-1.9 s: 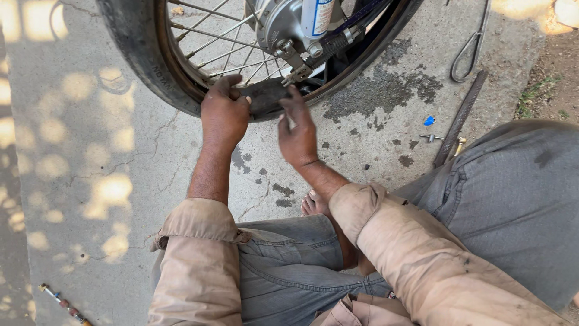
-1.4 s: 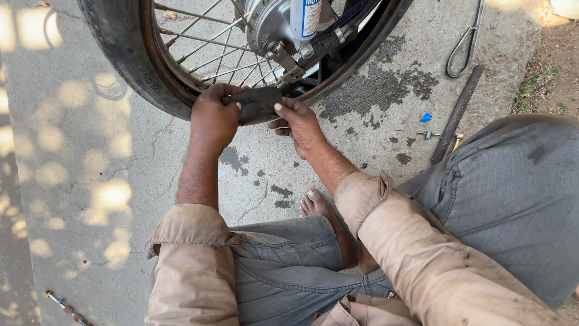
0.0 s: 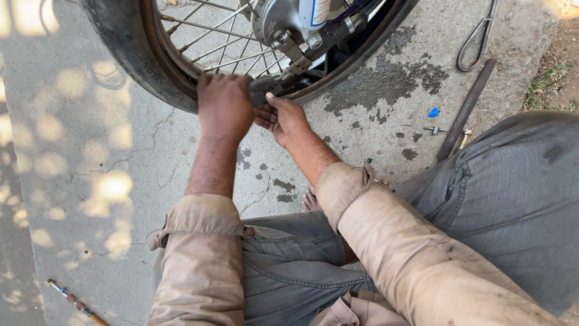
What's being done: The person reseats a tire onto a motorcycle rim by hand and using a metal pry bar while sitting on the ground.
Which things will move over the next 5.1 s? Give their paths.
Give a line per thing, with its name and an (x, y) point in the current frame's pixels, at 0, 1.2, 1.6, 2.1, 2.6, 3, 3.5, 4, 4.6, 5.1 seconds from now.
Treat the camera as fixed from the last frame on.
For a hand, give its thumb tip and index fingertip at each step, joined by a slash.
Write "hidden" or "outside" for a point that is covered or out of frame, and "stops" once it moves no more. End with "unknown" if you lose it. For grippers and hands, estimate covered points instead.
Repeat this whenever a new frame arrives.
spoked motorcycle wheel with black tire: (242, 32) (234, 36) (231, 33) (229, 34) (230, 37) (232, 35) (225, 38) (234, 21) (223, 28) (229, 34)
black rubber inner tube: (262, 91) (264, 94) (266, 94) (258, 99) (259, 99) (262, 100) (265, 90) (248, 94) (283, 87) (276, 90)
left hand: (244, 86)/(247, 87) (246, 93)/(241, 97) (245, 94)/(247, 93) (232, 116)/(234, 104) (239, 120)/(240, 103) (246, 114)/(246, 111) (200, 111)/(194, 103) (310, 81)/(318, 66) (329, 98)/(326, 80) (328, 103)/(317, 79)
right hand: (269, 95)/(264, 100) (270, 94)/(273, 89) (275, 97)/(273, 88) (272, 118)/(270, 101) (266, 127)/(267, 100) (266, 124)/(266, 99) (218, 127)/(221, 102) (336, 42)/(336, 38) (331, 53)/(343, 53) (316, 71)/(320, 61)

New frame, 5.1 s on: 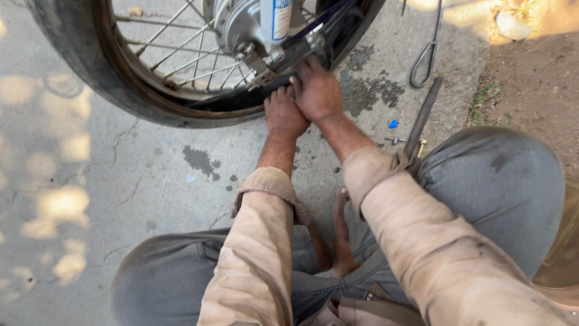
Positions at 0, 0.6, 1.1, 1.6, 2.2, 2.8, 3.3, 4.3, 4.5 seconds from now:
spoked motorcycle wheel with black tire: (206, 38) (205, 38) (208, 37) (213, 26) (224, 7) (226, 8) (233, 12) (235, 14) (231, 11)
black rubber inner tube: (253, 96) (248, 97) (259, 94) (257, 98) (254, 90) (275, 83) (285, 81) (253, 90) (249, 92)
left hand: (304, 110)/(293, 86) (288, 110)/(288, 97) (226, 114)/(228, 89) (222, 123)/(221, 104) (168, 96)/(161, 79) (276, 96)/(246, 81) (262, 85)/(253, 73) (223, 113)/(221, 94) (227, 114)/(223, 94)
right hand: (293, 79)/(297, 69) (290, 84)/(301, 86) (274, 113)/(279, 82) (282, 115)/(280, 93) (197, 134)/(202, 94) (310, 71)/(303, 50) (317, 70)/(305, 65) (266, 112)/(272, 68) (265, 118)/(262, 81)

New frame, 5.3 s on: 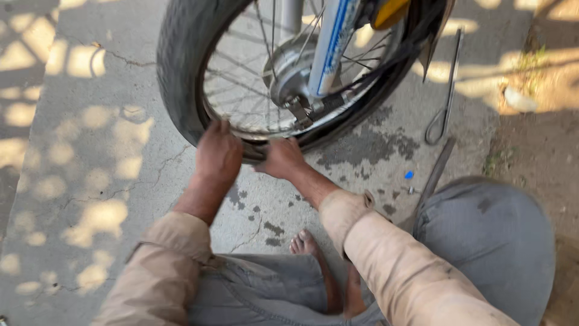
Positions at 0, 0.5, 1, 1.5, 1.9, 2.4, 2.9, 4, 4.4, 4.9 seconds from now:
spoked motorcycle wheel with black tire: (279, 68) (270, 73) (267, 73) (262, 73) (265, 69) (251, 74) (262, 70) (273, 76) (290, 66) (267, 55)
long metal pry bar: hidden hidden hidden hidden hidden hidden hidden (446, 216) (476, 238) outside
left hand: (234, 150)/(225, 146) (235, 154)/(234, 141) (247, 154)/(245, 144) (251, 153)/(247, 144) (261, 149)/(260, 149) (261, 152)/(257, 150) (272, 144)/(268, 134) (263, 169)/(247, 151) (278, 161)/(263, 140) (283, 150)/(261, 140)
right hand: (251, 173)/(257, 155) (272, 165)/(274, 141) (269, 168)/(273, 138) (263, 179)/(262, 141) (293, 160)/(293, 134) (357, 140)/(362, 130) (459, 143)/(460, 140) (426, 257)/(429, 262) (471, 268)/(473, 266) outside

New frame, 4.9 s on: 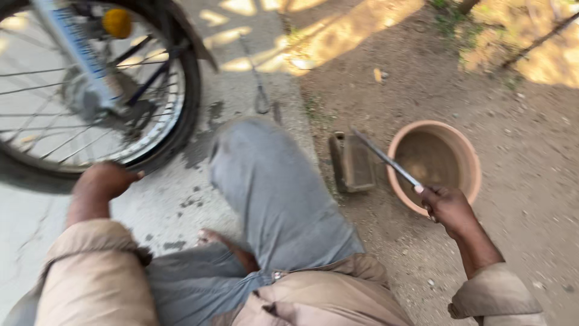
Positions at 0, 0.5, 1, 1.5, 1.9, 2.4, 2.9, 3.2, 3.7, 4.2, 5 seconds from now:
spoked motorcycle wheel with black tire: (86, 100) (105, 104) (97, 95) (46, 87) (21, 79) (35, 124) (35, 124) (35, 124) (35, 124) (106, 93) (109, 92)
long metal pry bar: (398, 169) (174, 9) (122, 65) (96, 50) (102, 52) (135, 100) (145, 92) (169, 95) (157, 109) (171, 124) (118, 125)
left hand: (143, 174)/(122, 176) (109, 181)/(93, 188) (106, 173)/(98, 184) (17, 157)/outside outside (83, 271)/(80, 285) (97, 289)/(101, 298) (46, 292)/(55, 300) outside (107, 162)/(106, 169) (105, 160)/(102, 168)
right hand: (417, 186)/(415, 189) (187, 66)/(205, 77) (88, 48)/(109, 69) (67, 30)/(92, 62) (64, 24)/(89, 59) (101, 64)/(114, 87) (117, 54)/(133, 67) (144, 63)/(151, 83) (132, 108)/(151, 119) (146, 126)/(166, 136) (105, 132)/(116, 141)

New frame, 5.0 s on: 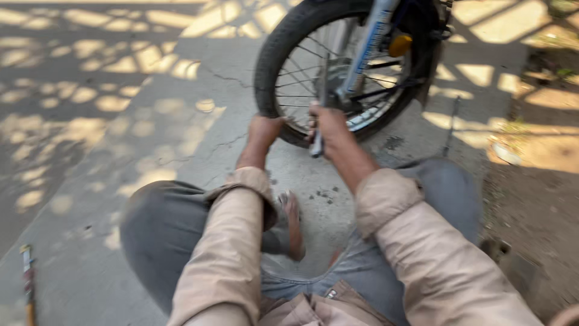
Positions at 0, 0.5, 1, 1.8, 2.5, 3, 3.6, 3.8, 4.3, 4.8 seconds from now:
spoked motorcycle wheel with black tire: (330, 77) (327, 80) (327, 65) (320, 63) (321, 65) (318, 66) (318, 57) (323, 66) stops
long metal pry bar: (321, 104) (348, 89) (348, 62) (322, 134) (326, 127) (299, 171) (253, 103) (253, 107) (294, 164) (332, 122)
left hand: (285, 119)/(277, 122) (288, 131)/(256, 138) (278, 111)/(260, 102) (281, 107)/(254, 99) (279, 115)/(268, 107) (281, 119)/(271, 110) (287, 42)/(269, 15) (289, 51)/(268, 37) (292, 49)/(264, 28) (288, 50)/(274, 39)
right hand: (310, 104)/(311, 114) (347, 91)/(340, 102) (345, 56)/(337, 68) (319, 154)/(322, 155) (328, 137)/(333, 127) (293, 190)/(303, 191) (224, 131)/(228, 128) (227, 133)/(226, 131) (289, 177)/(293, 182) (317, 129)/(344, 137)

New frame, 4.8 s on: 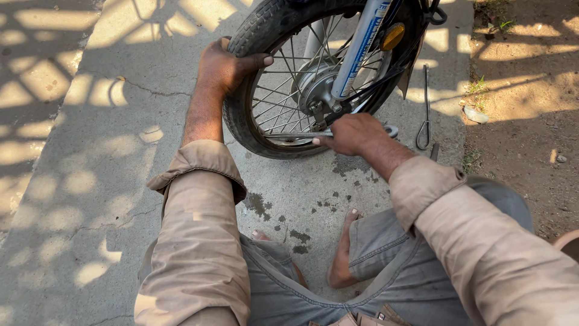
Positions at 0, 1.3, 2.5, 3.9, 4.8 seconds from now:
spoked motorcycle wheel with black tire: (312, 77) (305, 72) (314, 72) (308, 59) (314, 77)
long metal pry bar: (327, 134) (241, 186) (335, 150) (256, 178) (328, 139)
left hand: (269, 63)/(245, 50) (271, 64)/(241, 35) (248, 78)/(223, 78) (226, 95)/(232, 108) (247, 84)/(230, 84)
right hand: (314, 145)/(342, 147) (221, 217)/(222, 212) (332, 153)/(340, 153) (243, 206)/(250, 204) (313, 140)/(324, 140)

